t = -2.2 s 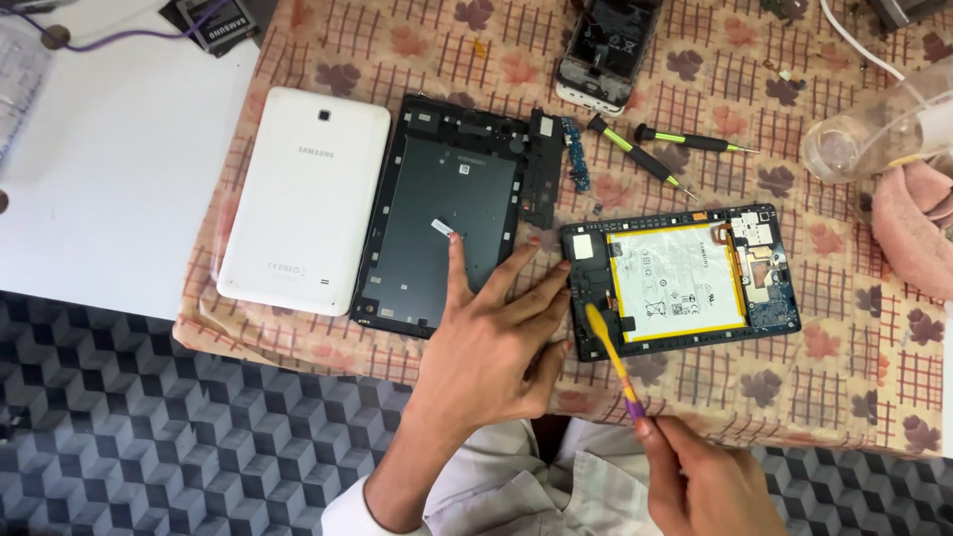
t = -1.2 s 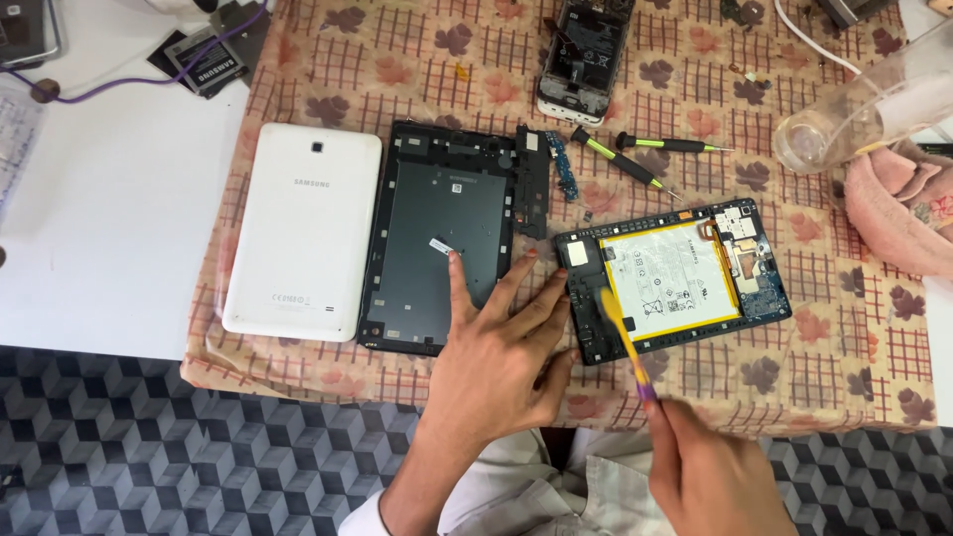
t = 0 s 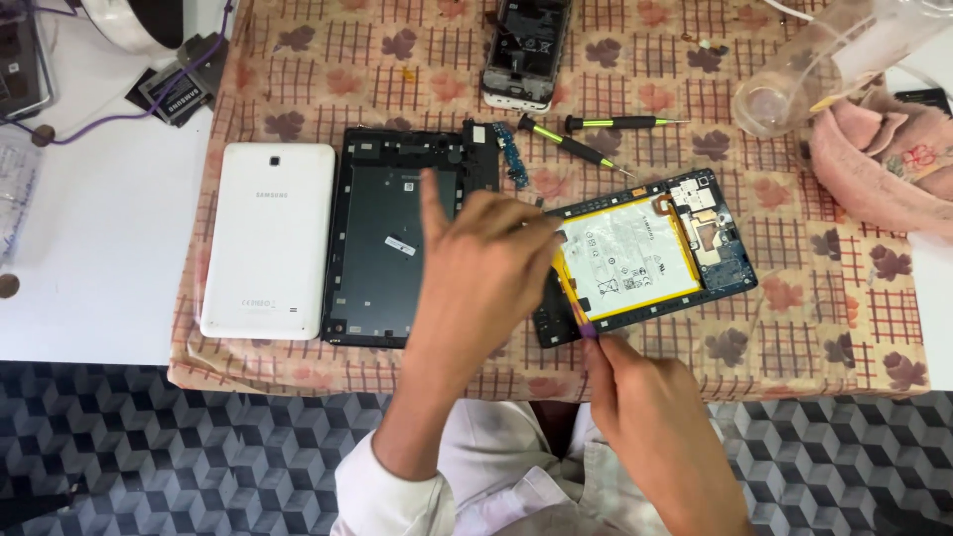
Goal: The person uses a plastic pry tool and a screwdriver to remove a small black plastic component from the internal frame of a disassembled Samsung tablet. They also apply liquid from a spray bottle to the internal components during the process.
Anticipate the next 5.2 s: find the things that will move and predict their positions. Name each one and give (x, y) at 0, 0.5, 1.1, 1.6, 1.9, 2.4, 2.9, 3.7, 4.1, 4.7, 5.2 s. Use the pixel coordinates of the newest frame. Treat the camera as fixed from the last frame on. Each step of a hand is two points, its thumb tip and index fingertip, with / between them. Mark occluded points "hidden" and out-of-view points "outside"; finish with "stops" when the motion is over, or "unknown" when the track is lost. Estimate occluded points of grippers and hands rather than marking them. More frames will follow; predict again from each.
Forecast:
yellow and purple toothbrush: (581, 317) (569, 343) (678, 341) (709, 106) (690, 96) (740, 78) (601, 289) (479, 336) (478, 369) (474, 383) (491, 396)
open tablet body with yellow-edged battery: (637, 258) (626, 248) (627, 257) (618, 259) stops
small blue circuit board: (511, 155) (511, 155) (511, 155) (511, 155) (511, 155) (502, 140) (458, 266) (419, 332) (412, 338) (423, 360) (423, 361)
left hand: (552, 241)/(551, 234) (532, 336)/(500, 268) (545, 359)/(506, 282) (554, 347)/(534, 295) (518, 303)/(516, 306) (523, 174)/(487, 96) (463, 241)/(473, 235) (350, 270)/(408, 214) (324, 286)/(408, 243) (324, 291)/(463, 261) (298, 315)/(463, 252)
right hand: (593, 359)/(600, 369) (588, 379)/(583, 368) (721, 375)/(697, 350) (740, 129)/(739, 115) (712, 126)/(720, 108) (769, 131)/(766, 88) (624, 313)/(623, 281) (507, 370)/(486, 329) (506, 403)/(482, 359) (495, 410)/(480, 370) (509, 420)/(496, 378)

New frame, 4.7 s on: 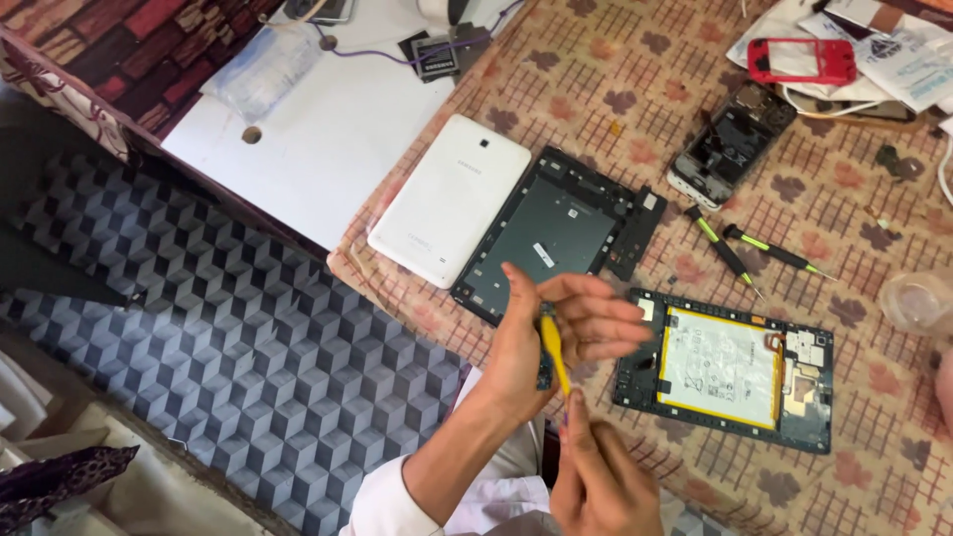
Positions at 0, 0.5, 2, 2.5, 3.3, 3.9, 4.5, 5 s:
yellow and purple toothbrush: (566, 390) (574, 408) (626, 367) (592, 415) (587, 378) (593, 377) (602, 369) (576, 360)
small blue circuit board: (543, 350) (549, 349) (579, 372) (571, 347) (553, 339) (561, 328) (581, 351) (551, 324)
left hand: (502, 263)/(610, 295) (487, 269)/(616, 288) (517, 272)/(680, 302) (522, 296)/(639, 275) (496, 251)/(572, 300) (501, 244)/(581, 300) (532, 247)/(609, 311) (509, 241)/(585, 287)
right hand: (570, 421)/(579, 382) (576, 436)/(588, 396) (645, 415)/(641, 378) (591, 457)/(606, 414) (587, 428)/(594, 387) (598, 433)/(604, 396) (604, 417)/(611, 381) (587, 412)/(592, 373)

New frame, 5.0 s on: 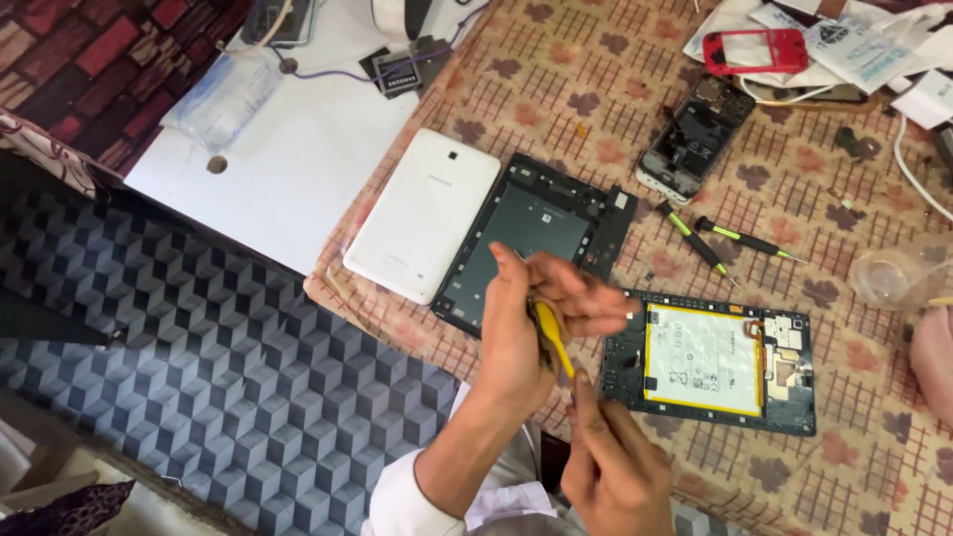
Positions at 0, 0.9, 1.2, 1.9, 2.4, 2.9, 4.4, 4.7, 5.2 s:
yellow and purple toothbrush: (569, 369) (637, 401) (615, 385) (590, 404) (583, 397) (590, 401) (597, 429) (601, 436) (600, 427)
small blue circuit board: (542, 337) (538, 359) (543, 358) (555, 357) (568, 376) (571, 368) (548, 345) (545, 346) (572, 370)
left hand: (497, 256)/(575, 299) (498, 264)/(523, 314) (507, 265)/(552, 305) (499, 271)/(585, 321) (509, 285)/(609, 365) (504, 280)/(614, 361) (484, 257)/(565, 334) (478, 261)/(556, 327) (514, 276)/(588, 361)
right hand: (582, 421)/(586, 382) (574, 416)/(606, 394) (571, 404)/(594, 376) (606, 422)/(598, 427) (592, 427)/(586, 414) (596, 421)/(591, 420) (605, 444)/(588, 435) (609, 448)/(597, 433) (607, 443)/(606, 417)

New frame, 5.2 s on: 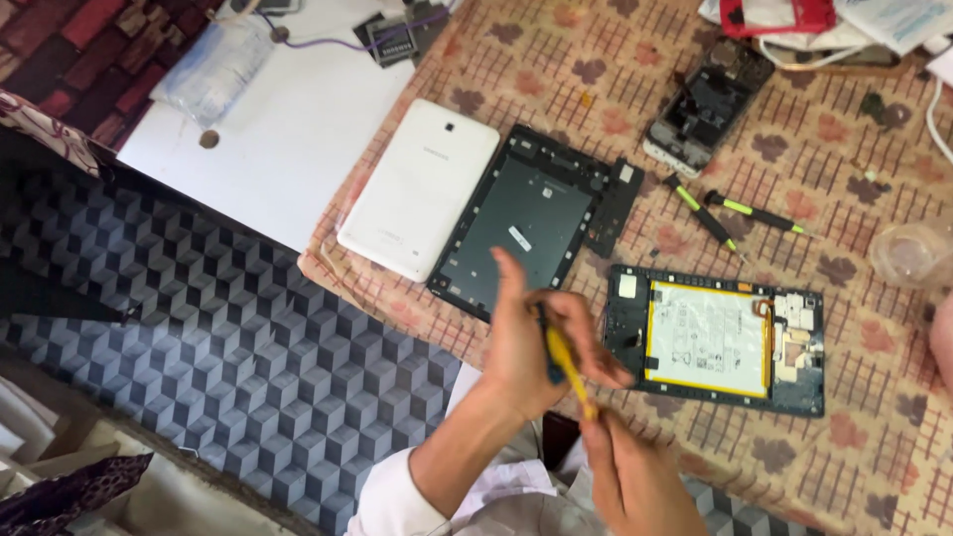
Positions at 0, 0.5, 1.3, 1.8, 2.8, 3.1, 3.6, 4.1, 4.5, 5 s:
yellow and purple toothbrush: (584, 402) (574, 381) (669, 400) (817, 346) (756, 366) (712, 418) (634, 460) (617, 429) (609, 406) (620, 398)
small blue circuit board: (548, 348) (551, 352) (603, 354) (713, 315) (644, 341) (628, 342) (616, 347) (615, 325) (610, 326) (608, 318)
left hand: (483, 254)/(564, 339) (483, 259)/(573, 353) (556, 302)/(612, 321) (569, 302)/(560, 284) (617, 339)/(612, 309) (596, 323)/(600, 308) (606, 323)/(604, 302) (587, 314)/(611, 281) (597, 329)/(608, 295) (604, 332)/(605, 292)
right hand: (591, 418)/(591, 391) (586, 413)/(591, 372) (622, 380)/(647, 373) (745, 331)/(738, 328) (679, 349)/(688, 348) (646, 379)/(662, 360) (610, 398)/(625, 380) (613, 390)/(618, 360) (622, 394)/(615, 360) (617, 379)/(621, 357)

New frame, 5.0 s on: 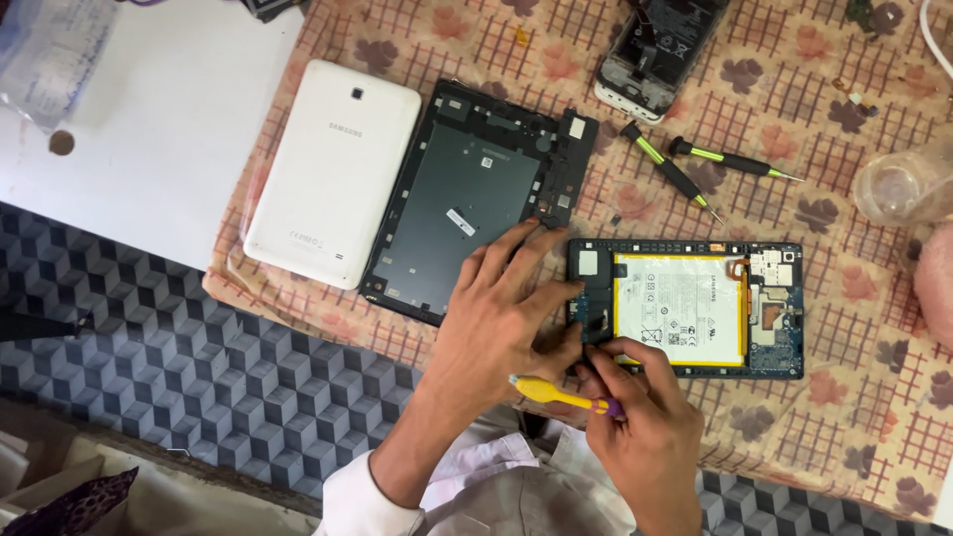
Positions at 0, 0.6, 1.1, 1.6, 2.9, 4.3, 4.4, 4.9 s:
yellow and purple toothbrush: (593, 404) (634, 382) (769, 355) (787, 365) (755, 234) stops
black and green screwdriver: (672, 173) (672, 173) (672, 173) (672, 173) (692, 332) (674, 347) (681, 357) (676, 375)
left hand: (572, 334)/(573, 288) (573, 329)/(574, 282) (572, 332)/(575, 283) (572, 328)/(573, 281) (574, 321)/(566, 251) (566, 322)/(575, 281) stops
right hand: (590, 376)/(594, 354) (630, 388)/(613, 365) (660, 304)/(639, 299) (688, 296)/(648, 314) (648, 299)/(646, 297) (639, 316)/(638, 322) (643, 325)/(639, 333) (640, 347)/(636, 353)

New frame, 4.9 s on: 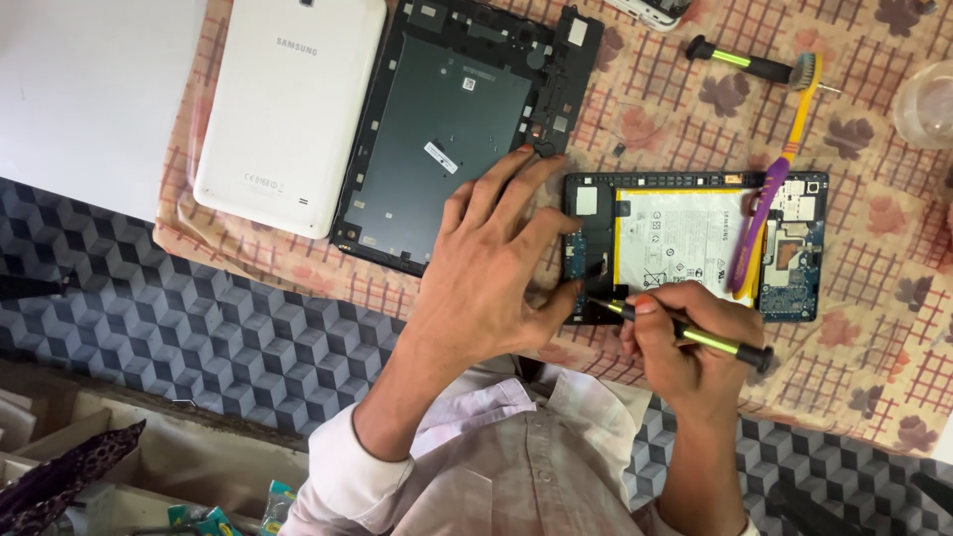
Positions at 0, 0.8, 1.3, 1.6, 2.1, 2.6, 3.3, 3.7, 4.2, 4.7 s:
yellow and purple toothbrush: (786, 158) (786, 158) (786, 158) (786, 158) (786, 158) (786, 158) (795, 140) (791, 149) (631, 314) (595, 316)
black and green screwdriver: (685, 329) (683, 337) (681, 330) (680, 323) (674, 300) (774, 307) (806, 152) stops
left hand: (567, 290)/(565, 229) (569, 282)/(571, 233) (559, 261)/(573, 223) (536, 260)/(575, 222) (544, 254)/(562, 191) (569, 277)/(576, 218) (568, 282)/(575, 216) (565, 283)/(574, 215) (559, 294)/(571, 214) (545, 302)/(573, 211)
right hand: (645, 297)/(640, 302) (647, 302)/(641, 313) (638, 292)/(641, 303) (639, 288)/(639, 291) (629, 280)/(636, 256) (751, 284)/(705, 281) (795, 172)/(819, 187) (781, 186)/(816, 181) (618, 349)/(629, 300) (583, 357)/(587, 308)

